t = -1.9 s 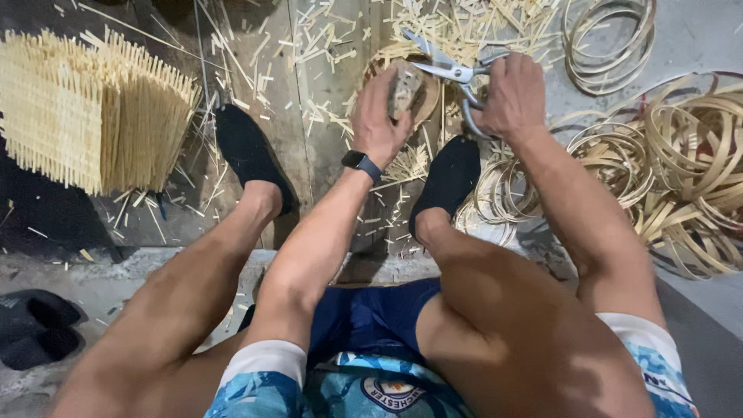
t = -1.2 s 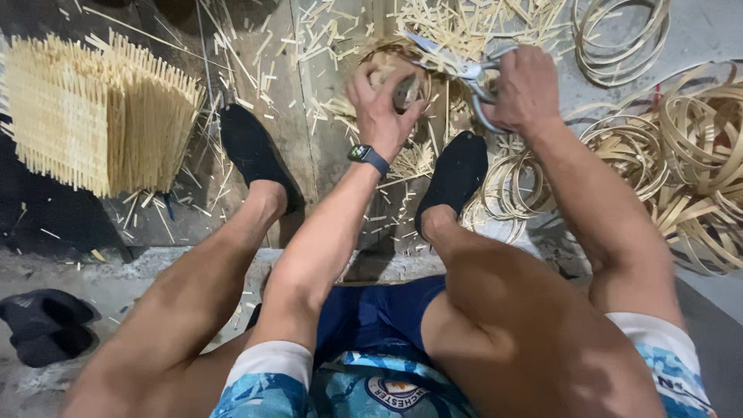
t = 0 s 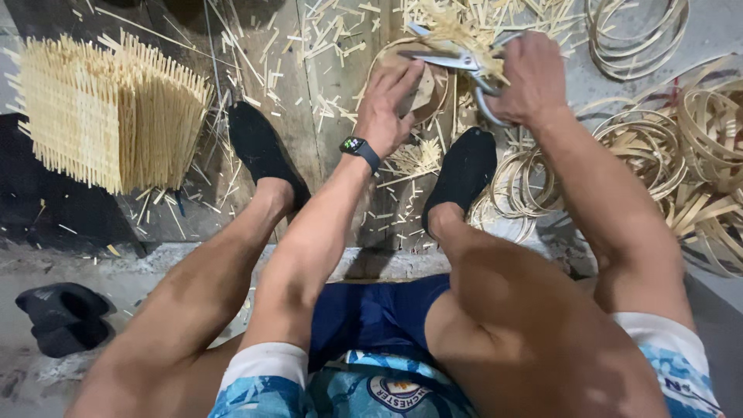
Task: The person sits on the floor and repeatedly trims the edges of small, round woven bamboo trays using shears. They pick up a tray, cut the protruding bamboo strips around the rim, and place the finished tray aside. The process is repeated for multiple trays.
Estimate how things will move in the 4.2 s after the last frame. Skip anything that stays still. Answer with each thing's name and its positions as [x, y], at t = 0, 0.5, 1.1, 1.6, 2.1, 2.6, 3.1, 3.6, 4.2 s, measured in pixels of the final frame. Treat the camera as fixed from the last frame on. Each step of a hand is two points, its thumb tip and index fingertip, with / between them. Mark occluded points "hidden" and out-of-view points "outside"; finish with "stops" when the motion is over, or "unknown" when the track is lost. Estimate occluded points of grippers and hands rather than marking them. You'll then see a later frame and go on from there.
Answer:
large metal shears: [474, 64] [475, 72] [520, 54] [524, 34] stops
round wooden mold with handle: [416, 86] [416, 101] [406, 112] [394, 115] [394, 102] [391, 92] [385, 99] [430, 98] [466, 90]
round woven bamboo tray: [409, 79] [411, 94] [407, 103] [403, 94] [399, 103] [397, 94] [390, 100] [425, 75] outside
left hand: [409, 118]/[418, 64] [414, 124]/[432, 90] [412, 73]/[404, 59] [401, 72]/[398, 65] [363, 109]/[371, 108] [365, 115]/[373, 104] [359, 109]/[365, 106] [410, 78]/[409, 66] outside
right hand: [490, 87]/[520, 59] [491, 104]/[527, 73] [513, 90]/[542, 50] [423, 100]/[431, 97] [436, 100]/[439, 101] [425, 118]/[426, 120] [423, 117]/[424, 121] [419, 113]/[430, 99] [486, 101]/[480, 88]

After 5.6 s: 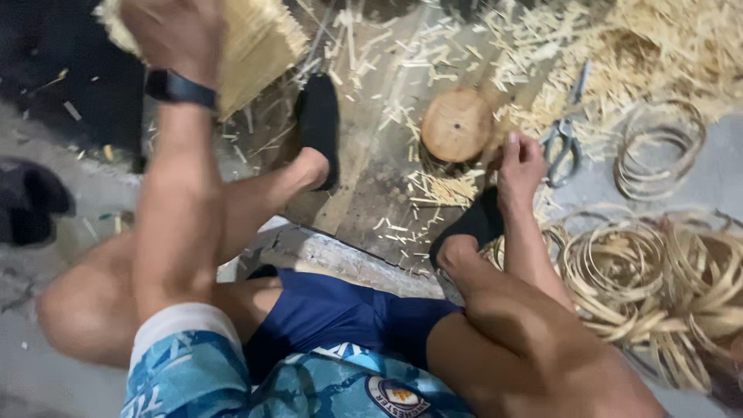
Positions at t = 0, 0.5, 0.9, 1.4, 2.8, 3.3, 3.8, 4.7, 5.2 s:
woven bamboo mat: [157, 23] [400, 42] [399, 38] [462, 129] [481, 131] stops
thin bamboo ring: hidden hidden hidden hidden [656, 162] [606, 190] [538, 257] [503, 148] [479, 129]
left hand: outside/[233, 6] [385, 67]/[336, 79] [370, 63]/[349, 58] [425, 100]/[416, 67] [451, 99]/[440, 65] [539, 115]/[555, 118] [563, 123]/[525, 193] [500, 81]/[482, 105] [446, 102]/[445, 90]
right hand: [511, 135]/[504, 137] [523, 133]/[506, 134] [517, 142]/[503, 143] [496, 140]/[503, 128] [631, 169]/[628, 171] [613, 210]/[642, 192] [546, 211]/[560, 205] [589, 125]/[554, 155] [520, 135]/[525, 129]

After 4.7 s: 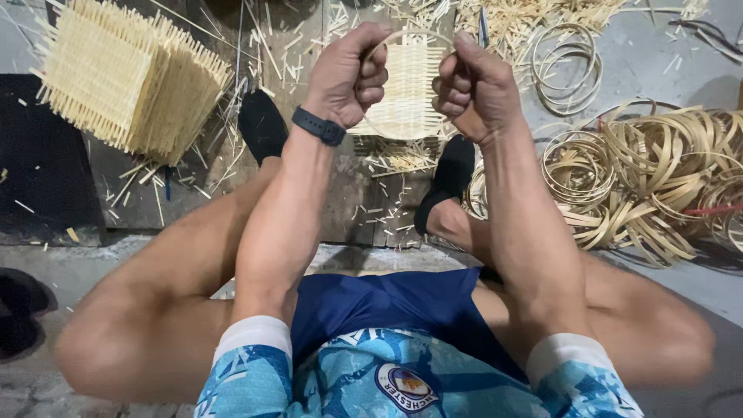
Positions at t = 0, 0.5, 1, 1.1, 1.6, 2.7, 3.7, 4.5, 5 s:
large metal shears: [483, 29] [483, 29] [483, 29] [483, 29] [483, 29] [483, 29] [483, 29] [483, 29] [482, 80]
woven bamboo mat: [404, 88] [404, 88] [389, 97] [391, 99] [384, 101] [391, 103] [405, 103] [401, 96] [386, 119]
thin bamboo ring: [406, 84] [394, 87] [390, 95] [391, 98] [384, 103] [391, 103] [403, 104] [401, 97] hidden
left hand: [379, 24]/[373, 51] [355, 72]/[350, 62] [356, 93]/[348, 87] [357, 94]/[344, 84] [350, 99]/[334, 101] [359, 97]/[350, 94] [395, 64]/[387, 67] [403, 76]/[396, 59] [368, 137]/[368, 123]
right hand: [465, 35]/[450, 74] [430, 81]/[433, 75] [425, 92]/[427, 85] [426, 92]/[430, 86] [421, 98]/[433, 96] [425, 93]/[429, 89] [396, 135]/[392, 150] [475, 59]/[486, 60] [472, 131]/[493, 115]

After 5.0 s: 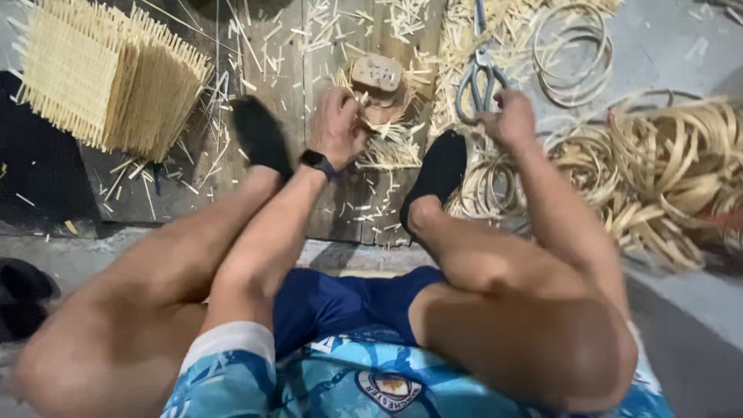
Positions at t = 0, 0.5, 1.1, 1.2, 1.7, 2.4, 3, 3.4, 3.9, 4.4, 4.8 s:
large metal shears: [482, 64] [478, 69] [452, 67] [455, 66] [460, 65] [449, 65] [452, 72] [446, 68] [450, 74] [495, 61] [502, 45]
round wooden mold with handle: [378, 84] [387, 59] [398, 68] [399, 66] [399, 72] [401, 81] [392, 85] [391, 86] [383, 82] [386, 86] [393, 80]
woven bamboo mat: [377, 107] [384, 59] [395, 50] [396, 50] [393, 55] [398, 67] [390, 75] [389, 77] [381, 76] [385, 78] [395, 77]
left hand: [360, 126]/[359, 112] [419, 76]/[367, 45] [404, 93]/[393, 46] [403, 94]/[394, 46] [399, 102]/[395, 54] [387, 102]/[402, 63] [387, 111]/[400, 77] [390, 112]/[397, 73] [382, 100]/[376, 60] [388, 98]/[383, 60] [379, 43]/[369, 32]
right hand: [473, 118]/[495, 101] [471, 114]/[487, 99] [458, 102]/[478, 86] [469, 95]/[483, 84] [478, 86]/[489, 77] [474, 93]/[486, 81] [470, 91]/[485, 79] [463, 92]/[481, 79] [467, 90]/[478, 78] [495, 87]/[506, 75] [460, 89]/[471, 82]

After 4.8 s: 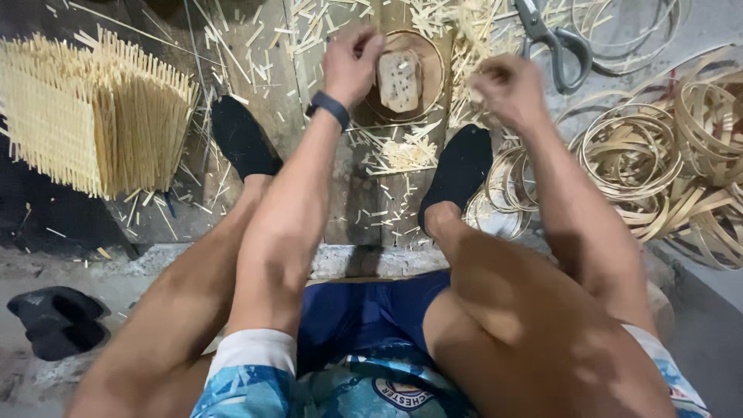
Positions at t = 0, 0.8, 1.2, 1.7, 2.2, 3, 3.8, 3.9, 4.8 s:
round wooden mold with handle: [401, 79] [415, 79] [416, 77] [426, 109] [416, 100] [395, 86] [389, 77] [389, 77] hidden
woven bamboo mat: [403, 75] [417, 89] [418, 77] [416, 86] [389, 78] hidden hidden hidden hidden
woven bamboo mat: hidden hidden hidden hidden hidden hidden hidden [55, 123] [394, 75]
left hand: [380, 41]/[369, 26] [381, 59]/[384, 60] [400, 95]/[401, 98] [418, 95]/[407, 81] [373, 36]/[376, 60] [367, 74]/[354, 57] unknown
right hand: [480, 80]/[494, 69] [445, 85]/[443, 92] [444, 89]/[447, 92] [427, 107]/[433, 98] [420, 115]/[425, 100] [422, 86]/[420, 83] [438, 92]/[438, 108] [440, 80]/[433, 88] [428, 87]/[439, 71]

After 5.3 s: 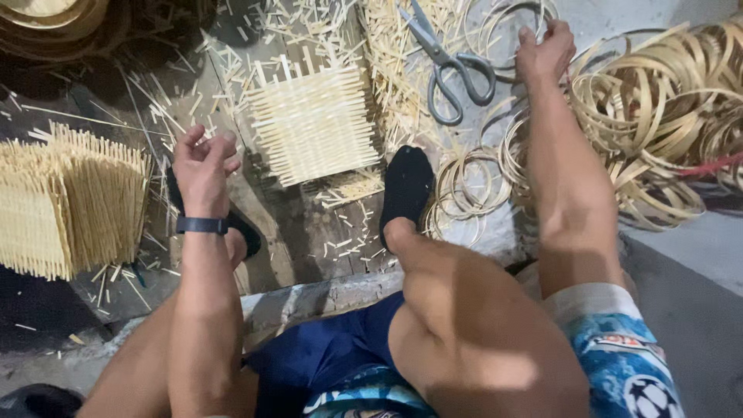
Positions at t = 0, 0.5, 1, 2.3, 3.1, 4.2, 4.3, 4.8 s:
woven bamboo mat: [313, 122] [313, 122] [313, 122] [313, 122] [330, 122] [353, 127] [355, 123] [347, 130]
thin bamboo ring: [517, 41] [389, 136] [379, 214] [315, 133] [330, 124] [348, 133] [351, 125] [344, 128]
left hand: [227, 137]/[201, 126] [281, 63]/[319, 79] [287, 124]/[330, 168] [273, 129]/[270, 128] [295, 126]/[287, 124] [333, 88]/[333, 82] [335, 88]/[338, 83] [338, 82]/[337, 86]
right hand: [526, 34]/[551, 26] [399, 72]/[392, 69] [344, 160]/[353, 156] [351, 116]/[358, 108] [363, 108]/[367, 99] [349, 155]/[350, 172] [351, 157]/[353, 172] [366, 113]/[369, 113]

